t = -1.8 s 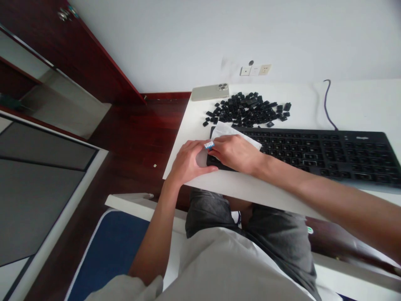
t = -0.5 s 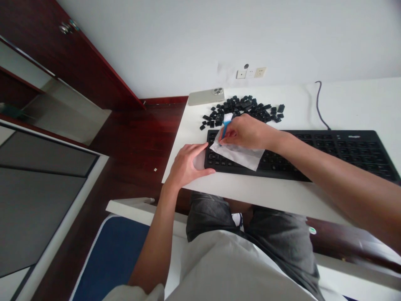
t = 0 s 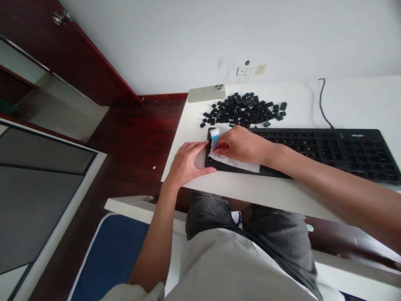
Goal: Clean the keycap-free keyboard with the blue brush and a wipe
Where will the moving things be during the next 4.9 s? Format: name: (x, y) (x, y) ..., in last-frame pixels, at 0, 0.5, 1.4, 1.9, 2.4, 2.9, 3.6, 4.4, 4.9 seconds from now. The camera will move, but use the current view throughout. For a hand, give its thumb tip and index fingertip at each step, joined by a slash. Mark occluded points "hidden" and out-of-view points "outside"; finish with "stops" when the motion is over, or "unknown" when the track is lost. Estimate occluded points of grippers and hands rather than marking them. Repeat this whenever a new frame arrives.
small blue brush with white bristles: (216, 141) (221, 143) (214, 143) (215, 143) (215, 142) (216, 146) (227, 129) (218, 140) (217, 144)
white wipe: (234, 159) (233, 158) (229, 148) (229, 149) (229, 149) (229, 147) (233, 157) (231, 159) (230, 149)
left hand: (215, 169)/(211, 143) (214, 169)/(212, 143) (215, 169)/(211, 146) (214, 169)/(212, 145) (214, 169)/(212, 145) (214, 169)/(212, 146) (211, 166)/(211, 158) (204, 163)/(204, 163) (204, 163)/(204, 164)
right hand: (219, 149)/(218, 153) (219, 153)/(220, 156) (210, 155)/(213, 158) (210, 155)/(214, 160) (211, 155)/(214, 160) (211, 156)/(215, 161) (214, 144)/(216, 147) (211, 154)/(211, 154) (209, 155)/(213, 159)

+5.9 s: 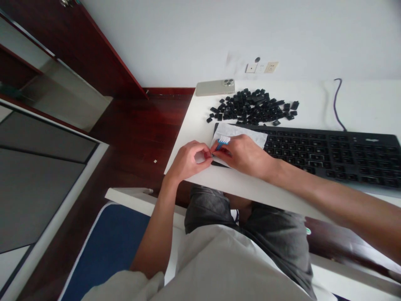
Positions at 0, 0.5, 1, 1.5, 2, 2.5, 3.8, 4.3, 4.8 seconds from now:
small blue brush with white bristles: (222, 145) (226, 133) (225, 132) (223, 141) (225, 145) (221, 147) (227, 145) (232, 131) (237, 124)
white wipe: (240, 139) (241, 157) (240, 158) (237, 143) (237, 138) (238, 138) (239, 153) (240, 156) (240, 153)
left hand: (209, 158)/(208, 158) (213, 151)/(208, 146) (212, 151)/(207, 148) (208, 159)/(207, 156) (213, 164)/(211, 153) (216, 166)/(214, 147) stops
right hand: (215, 152)/(217, 157) (216, 149)/(216, 150) (212, 151)/(220, 149) (216, 150)/(221, 153) (216, 152)/(219, 153) (214, 153)/(216, 154) (219, 156)/(215, 160) (223, 144)/(224, 146) (224, 139)/(226, 143)

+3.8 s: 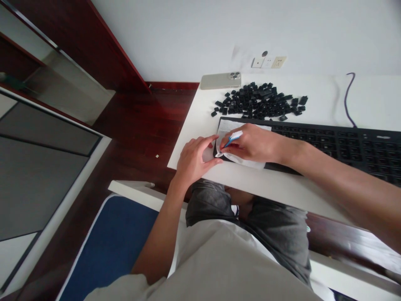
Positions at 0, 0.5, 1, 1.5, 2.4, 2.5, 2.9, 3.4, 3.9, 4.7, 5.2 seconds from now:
small blue brush with white bristles: (231, 139) (237, 124) (243, 118) (233, 131) (227, 134) (227, 134) (230, 131) (231, 133) (226, 134) (230, 134) (218, 138)
white wipe: (243, 147) (244, 151) (244, 147) (241, 146) (240, 140) (240, 139) (239, 139) (240, 138) (241, 136) (241, 135) (241, 132)
left hand: (220, 160)/(219, 138) (220, 160)/(221, 140) (220, 161)/(219, 139) (219, 160)/(217, 146) (219, 161)/(215, 137) (219, 160)/(214, 136) (219, 161)/(214, 132) (219, 161)/(213, 132) (219, 161)/(214, 133) (219, 160)/(214, 155) (219, 160)/(211, 149)
right hand: (223, 149)/(219, 154) (227, 138)/(229, 141) (229, 133)/(230, 138) (220, 144)/(221, 147) (220, 143)/(228, 149) (219, 144)/(228, 149) (219, 143)/(225, 148) (221, 144)/(226, 148) (220, 143)/(226, 149) (221, 145)/(227, 150) (218, 146)/(222, 149)

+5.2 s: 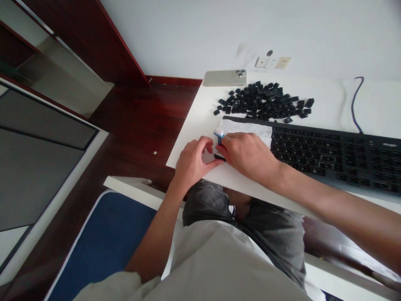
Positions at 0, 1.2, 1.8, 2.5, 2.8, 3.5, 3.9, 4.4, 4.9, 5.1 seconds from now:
small blue brush with white bristles: (220, 138) (219, 136) (217, 132) (214, 133) (215, 140) (212, 144) (212, 144) (207, 145) (213, 136) (215, 139)
left hand: (221, 161)/(212, 149) (219, 161)/(215, 138) (220, 161)/(216, 137) (219, 161)/(214, 127) (220, 160)/(212, 125) (219, 160)/(207, 122) stops
right hand: (220, 146)/(224, 149) (218, 146)/(222, 150) (217, 144)/(222, 149) (216, 143)/(221, 151) (216, 147)/(221, 154) (214, 148)/(221, 154) (215, 149)/(216, 151) stops

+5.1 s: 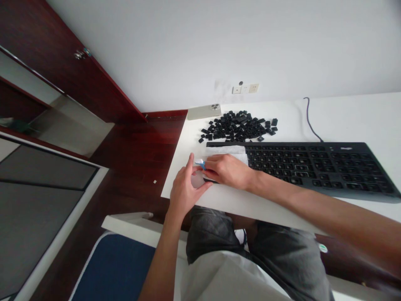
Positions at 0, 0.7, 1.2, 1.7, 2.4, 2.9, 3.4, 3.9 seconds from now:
small blue brush with white bristles: (202, 165) (215, 147) (235, 134) (243, 137) (225, 161) (221, 165) (221, 167) (222, 170)
white wipe: (227, 155) (229, 169) (245, 159) (244, 159) (244, 152) stops
left hand: (208, 182)/(192, 153) (208, 183)/(193, 152) (207, 182)/(204, 160) stops
right hand: (203, 173)/(205, 175) (213, 162)/(229, 163) (231, 153)/(250, 151) (231, 154)/(232, 155) (214, 168)/(217, 173) (212, 169)/(209, 171) (212, 171)/(210, 173) (211, 175)/(210, 174)

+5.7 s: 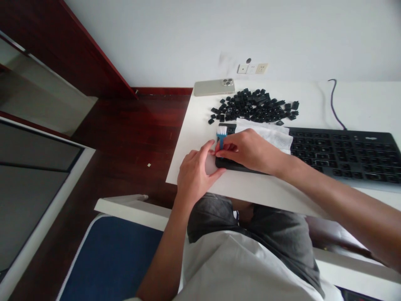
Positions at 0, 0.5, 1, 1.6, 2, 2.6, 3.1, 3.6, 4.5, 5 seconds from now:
small blue brush with white bristles: (221, 140) (223, 142) (227, 152) (260, 146) (271, 138) (291, 115) outside (296, 114) (276, 88) (241, 127)
white wipe: (266, 136) (266, 136) (266, 136) (258, 139) (261, 142) (268, 130) (318, 92) (270, 115) (243, 129) (240, 130)
left hand: (220, 169)/(214, 141) (220, 169)/(215, 142) (220, 169)/(212, 138) (219, 168)/(216, 139) (219, 168)/(217, 139) (219, 168)/(216, 139) (221, 156)/(221, 155) (196, 72)/(197, 83) (212, 76)/(207, 88) (213, 77)/(208, 89)
right hand: (219, 153)/(222, 156) (223, 152)/(223, 157) (224, 156)/(223, 165) (256, 145)/(248, 141) (261, 140)/(253, 138) (269, 117)/(266, 117) (340, 70)/(341, 73) (274, 110)/(269, 114) (260, 97)/(251, 113) (237, 137)/(241, 147)

